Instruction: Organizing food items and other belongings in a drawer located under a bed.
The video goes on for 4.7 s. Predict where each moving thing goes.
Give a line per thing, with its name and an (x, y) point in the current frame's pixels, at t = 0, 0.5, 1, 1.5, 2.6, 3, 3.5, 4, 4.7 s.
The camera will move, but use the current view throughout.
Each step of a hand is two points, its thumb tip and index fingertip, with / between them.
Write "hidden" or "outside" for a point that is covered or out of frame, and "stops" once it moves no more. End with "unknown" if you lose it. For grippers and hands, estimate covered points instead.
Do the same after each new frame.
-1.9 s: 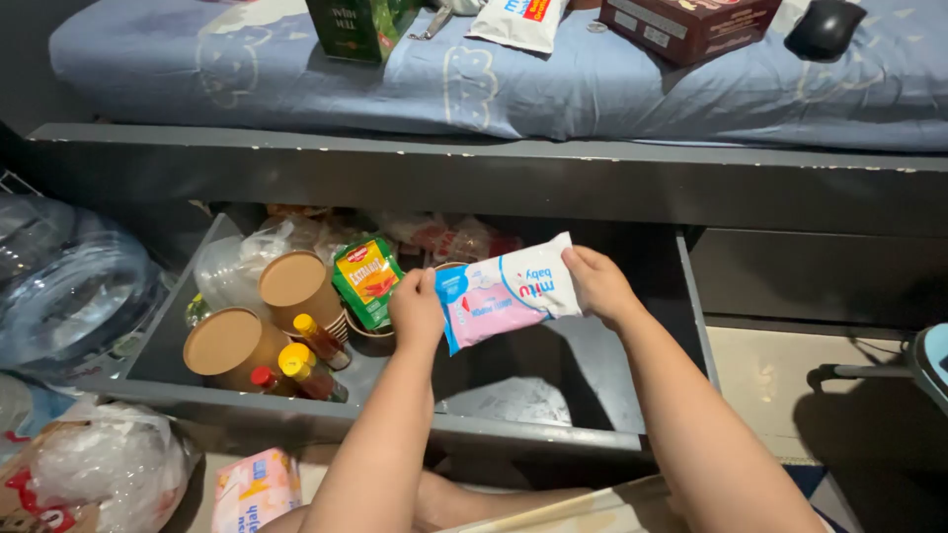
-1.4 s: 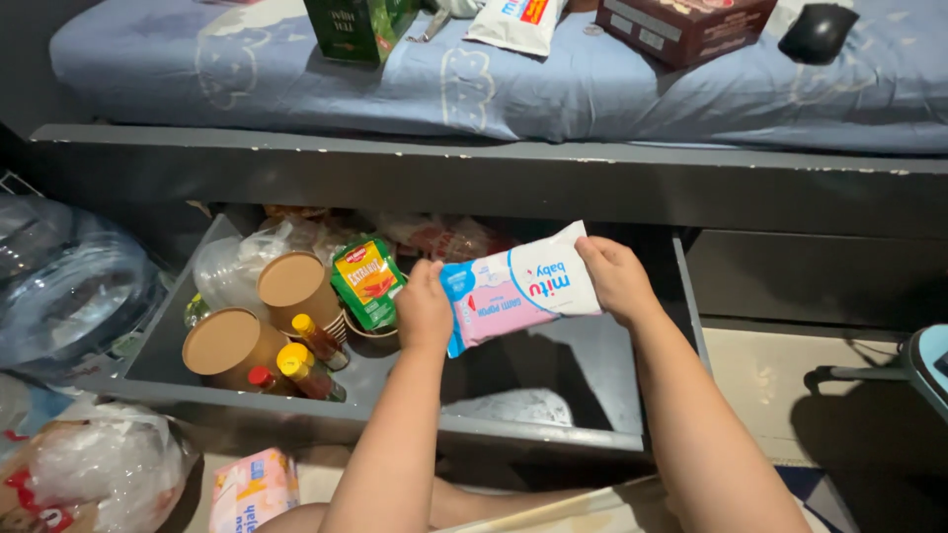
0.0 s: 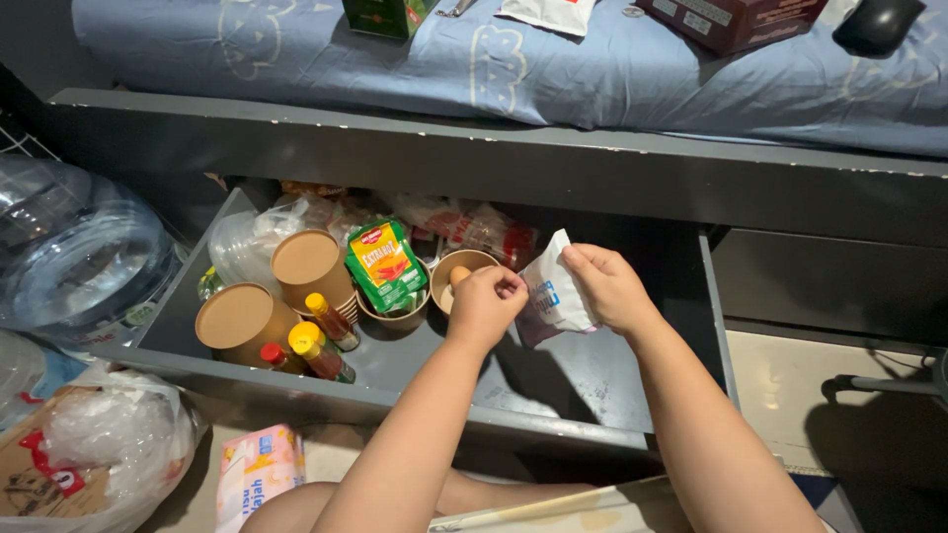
pink and white Mitu baby wipes pack: (551, 293) (551, 290) (549, 291) (554, 293) (552, 296) (561, 302) (545, 283) (553, 279) (618, 268)
left hand: (523, 288)/(516, 287) (524, 287)/(514, 288) (513, 278)/(514, 283) (524, 283)/(518, 288) (499, 278)/(507, 284) (522, 288)/(512, 298) (508, 274)/(508, 293) (528, 287)/(525, 299) (486, 278)/(484, 297)
right hand: (569, 252)/(556, 269) (578, 244)/(562, 260) (591, 241)/(569, 251) (588, 240)/(567, 252) (598, 237)/(576, 249) (606, 235)/(582, 243) (632, 226)/(586, 251) (540, 275)/(538, 265) (615, 241)/(610, 238)

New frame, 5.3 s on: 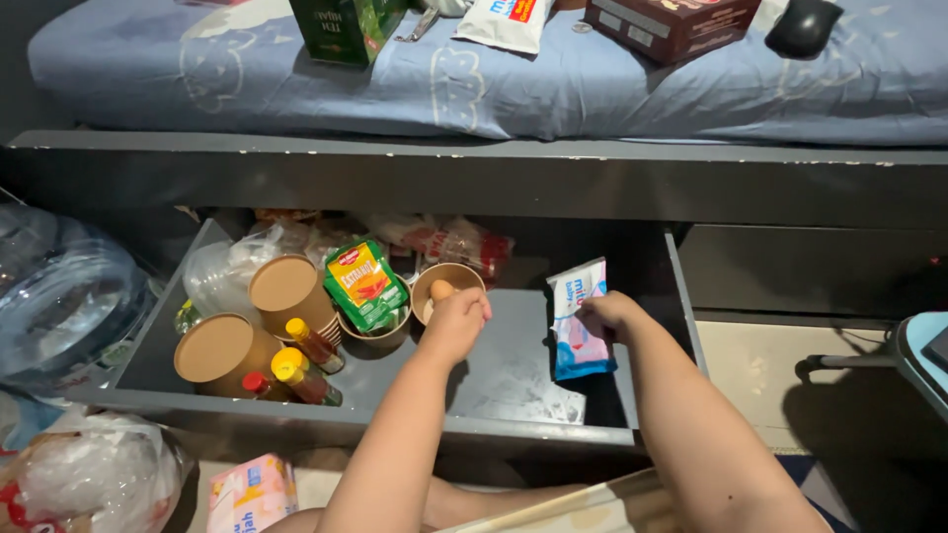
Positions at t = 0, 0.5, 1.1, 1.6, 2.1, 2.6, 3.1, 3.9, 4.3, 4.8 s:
pink and white Mitu baby wipes pack: (579, 320) (527, 308) (547, 307) (514, 328) (530, 336) (583, 290) (581, 297) (589, 279) (585, 273) (602, 301)
small red promo sticker tape: hidden hidden hidden (548, 316) hidden hidden hidden hidden hidden (557, 247)
left hand: (478, 307)/(484, 316) (499, 309)/(483, 321) (505, 324)/(495, 327) (516, 313)/(514, 322) (516, 331)/(515, 340) (486, 304)/(481, 316) (481, 329)/(487, 344) (559, 344)/(572, 300) (572, 349)/(585, 325) (537, 264)/(534, 258)
right hand: (582, 305)/(578, 310) (534, 303)/(529, 302) (564, 299)/(552, 296) (524, 291)/(535, 309) (516, 312)/(529, 324) (572, 277)/(581, 296) (569, 286)/(579, 284) (562, 290)/(586, 275) (566, 283)/(589, 269) (560, 241)/(551, 237)

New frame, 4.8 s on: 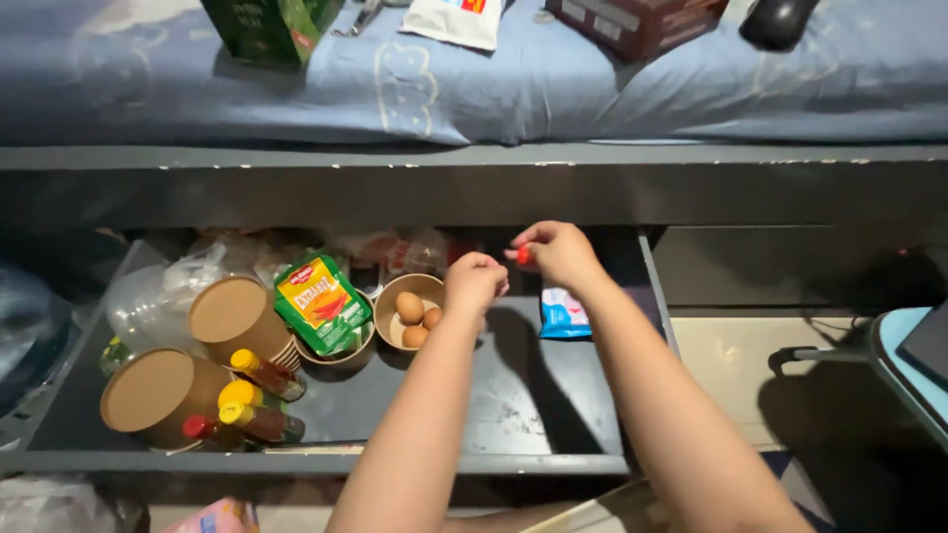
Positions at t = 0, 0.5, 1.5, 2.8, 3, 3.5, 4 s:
small red promo sticker tape: (523, 255) (450, 308) (485, 287) (491, 295) (477, 305) hidden hidden
left hand: (503, 273)/(499, 267) (451, 311)/(451, 301) (481, 291)/(476, 286) (487, 291)/(490, 290) (465, 295)/(468, 296) outside outside
right hand: (526, 248)/(516, 245) (455, 310)/(460, 304) (480, 310)/(487, 290) (492, 297)/(495, 289) (490, 306)/(479, 296) (482, 341)/(470, 330) (486, 342)/(480, 339)

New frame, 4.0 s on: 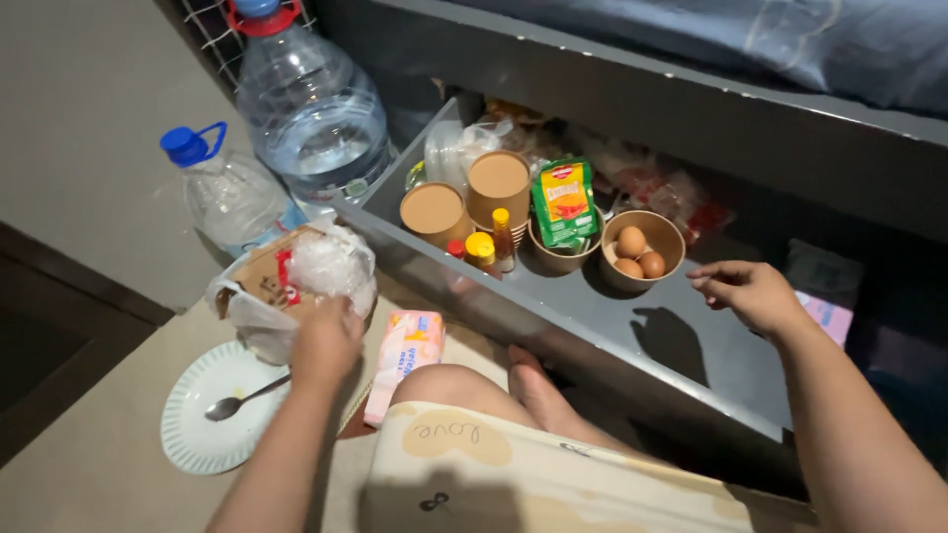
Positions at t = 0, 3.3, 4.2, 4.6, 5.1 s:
thin translucent plastic bag with purple print: hidden outside outside (391, 475) (478, 389)
left hand: (351, 316)/(343, 310) outside outside/(332, 479) (416, 519)/(412, 466) (462, 381)/(486, 353)

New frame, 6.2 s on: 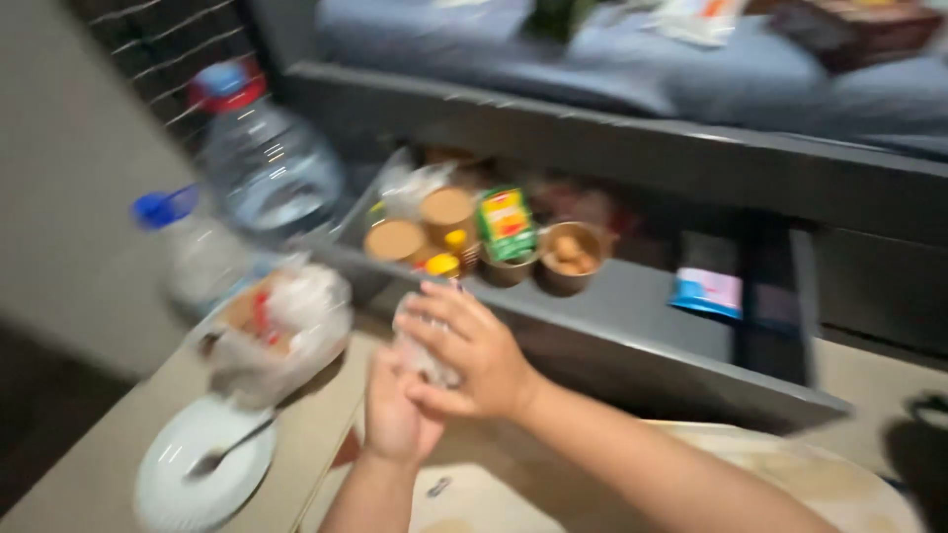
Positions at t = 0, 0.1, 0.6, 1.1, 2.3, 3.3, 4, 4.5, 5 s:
green tea box: (557, 18) (557, 18) (557, 18) (557, 18) (557, 18) (557, 18) (550, 129) (618, 243) (625, 227)
thin translucent plastic bag with purple print: (424, 343) (368, 351) (262, 306) (217, 319) hidden hidden hidden hidden hidden
white plastic bag of trash: (275, 332) (275, 332) (244, 332) (255, 318) (257, 326) hidden (274, 299) stops
left hand: (407, 348)/(438, 303) (304, 345)/(360, 302) (210, 361)/(193, 353) (202, 339)/(202, 346) (219, 339)/(205, 341) (600, 25)/outside (532, 152)/(479, 135) (612, 200)/(588, 186) (610, 238)/(608, 201)
right hand: (410, 395)/(402, 322) (355, 412)/(326, 337) (270, 308)/(281, 288) (236, 338)/(227, 310) (239, 350)/(238, 332) (644, 209)/(653, 188) (637, 201)/(642, 192) (628, 220)/(622, 197) (662, 198)/(637, 206)

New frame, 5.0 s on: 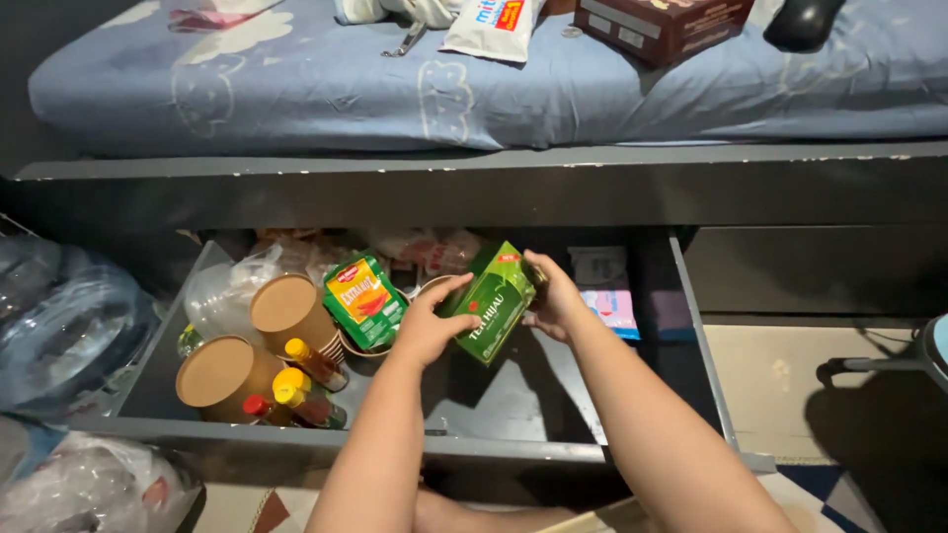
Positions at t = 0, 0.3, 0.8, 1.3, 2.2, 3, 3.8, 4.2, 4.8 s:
Mitu baby wipes pack with red promo label: (495, 22) (495, 22) (495, 22) (495, 22) (495, 22) (495, 22) (498, 68) (496, 319) (476, 300)
green tea box: (493, 302) (501, 318) (567, 278) (539, 278) (505, 251) (505, 251) (505, 251) (505, 251) hidden
left hand: (477, 323)/(467, 273) (486, 326)/(473, 282) (488, 346)/(477, 327) (491, 354)/(477, 338) (494, 352)/(475, 346) (498, 348)/(484, 338) (468, 279)/(477, 275) (417, 297)/(440, 309) (405, 283)/(410, 306)
right hand: (529, 254)/(507, 262) (535, 266)/(525, 285) (623, 262)/(609, 272) (581, 271)/(581, 273) (556, 270)/(580, 270) (529, 50)/(532, 42) (548, 97)/(540, 84) (536, 278)/(528, 280) (549, 251)/(544, 268)

